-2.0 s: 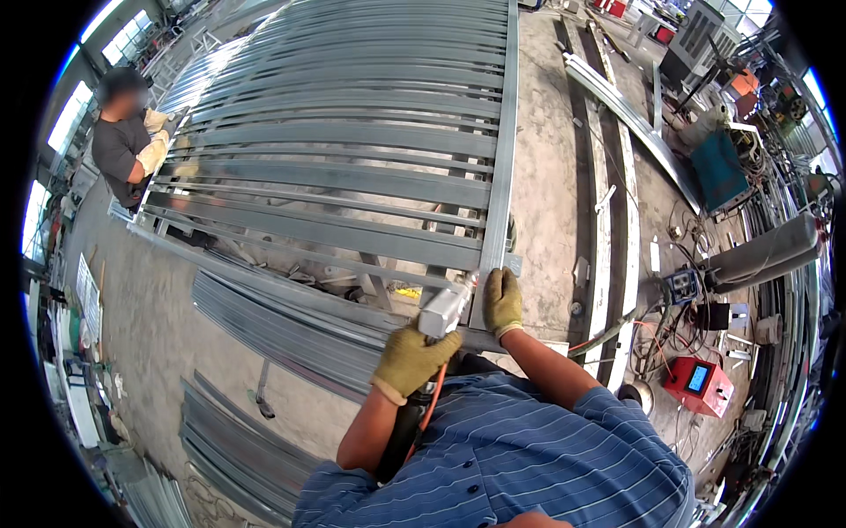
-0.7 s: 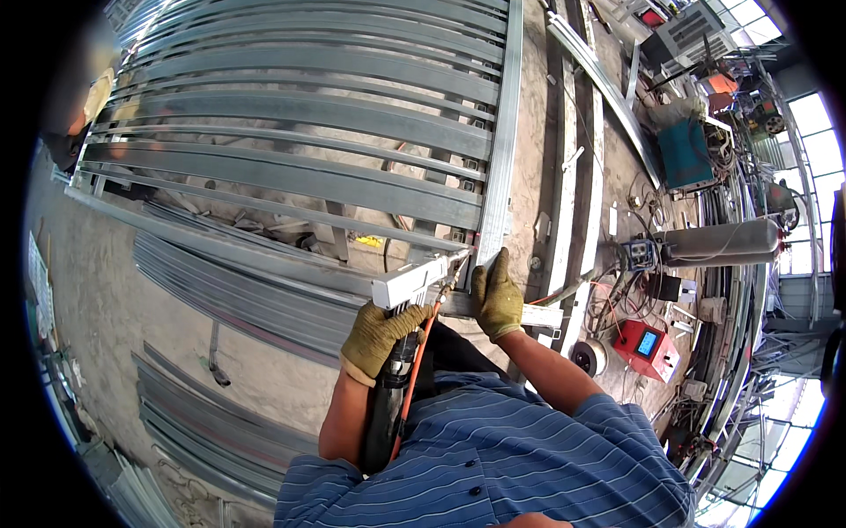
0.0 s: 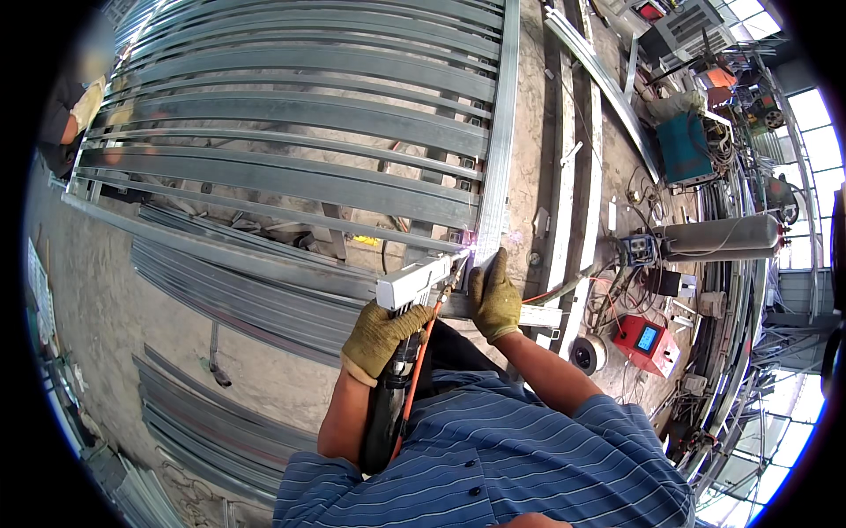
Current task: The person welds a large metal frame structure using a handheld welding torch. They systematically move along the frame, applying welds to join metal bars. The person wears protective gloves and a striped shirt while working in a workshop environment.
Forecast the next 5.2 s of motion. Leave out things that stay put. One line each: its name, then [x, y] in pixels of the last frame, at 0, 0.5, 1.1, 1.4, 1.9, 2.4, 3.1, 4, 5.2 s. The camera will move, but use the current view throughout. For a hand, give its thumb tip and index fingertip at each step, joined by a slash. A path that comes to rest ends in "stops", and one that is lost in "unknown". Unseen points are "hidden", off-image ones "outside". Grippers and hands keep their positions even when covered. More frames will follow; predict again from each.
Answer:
handheld welding torch: [412, 288] [413, 288] [413, 292] [414, 294] [415, 299] [342, 304] [339, 294] [527, 252] [495, 250]
left hand: [428, 317]/[429, 302] [428, 317]/[428, 297] [430, 319]/[432, 302] [429, 321]/[432, 302] [430, 329]/[431, 311] [366, 338]/[363, 309] [361, 331]/[361, 304] [548, 267]/[532, 247] [403, 262]/[356, 245]
right hand: [476, 273]/[506, 250] [474, 275]/[506, 249] [474, 274]/[506, 248] [474, 274]/[506, 248] [471, 275]/[504, 249] [476, 272]/[507, 250] [478, 273]/[510, 249] [495, 338]/[487, 320] [477, 262]/[478, 239]

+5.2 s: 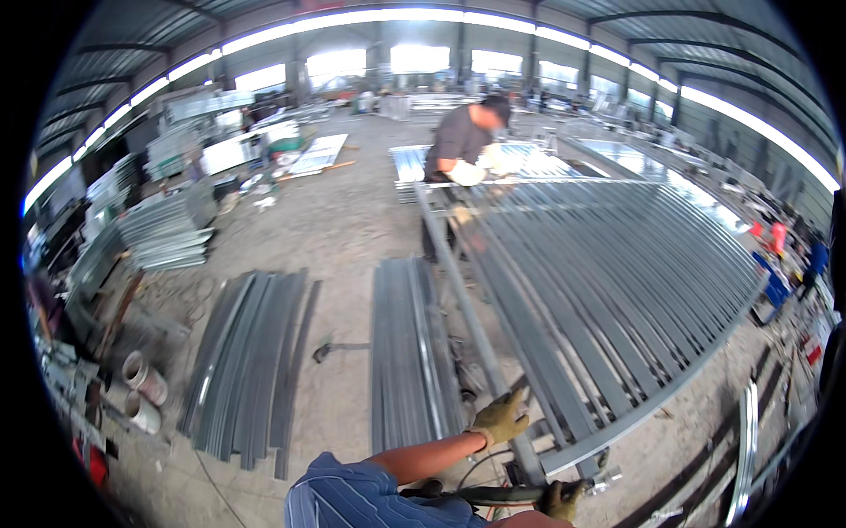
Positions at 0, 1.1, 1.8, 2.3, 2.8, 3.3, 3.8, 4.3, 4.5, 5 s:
handheld welding torch: [568, 495] hidden hidden hidden [545, 491] [543, 489] [540, 490] [540, 484] stops
left hand: [540, 419]/[531, 391] [528, 379]/[498, 364] [520, 377]/[491, 361] [525, 378]/[498, 360] [514, 381]/[487, 356] [514, 380]/[487, 354] [511, 381]/[484, 355] [511, 379]/[486, 351] stops
right hand: [550, 492]/[569, 478] [563, 487]/[562, 490] [561, 471]/[556, 483] stops

